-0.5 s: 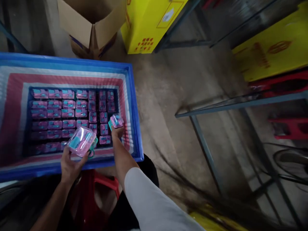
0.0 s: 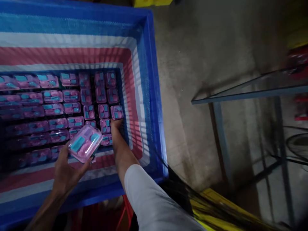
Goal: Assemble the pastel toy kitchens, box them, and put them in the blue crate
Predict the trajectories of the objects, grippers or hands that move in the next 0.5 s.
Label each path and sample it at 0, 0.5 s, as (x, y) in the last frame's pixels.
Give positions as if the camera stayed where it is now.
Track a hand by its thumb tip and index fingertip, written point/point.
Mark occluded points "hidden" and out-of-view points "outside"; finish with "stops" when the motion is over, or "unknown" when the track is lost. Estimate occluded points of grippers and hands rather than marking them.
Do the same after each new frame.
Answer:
left hand: (89, 156)/(76, 145) (91, 148)/(79, 136)

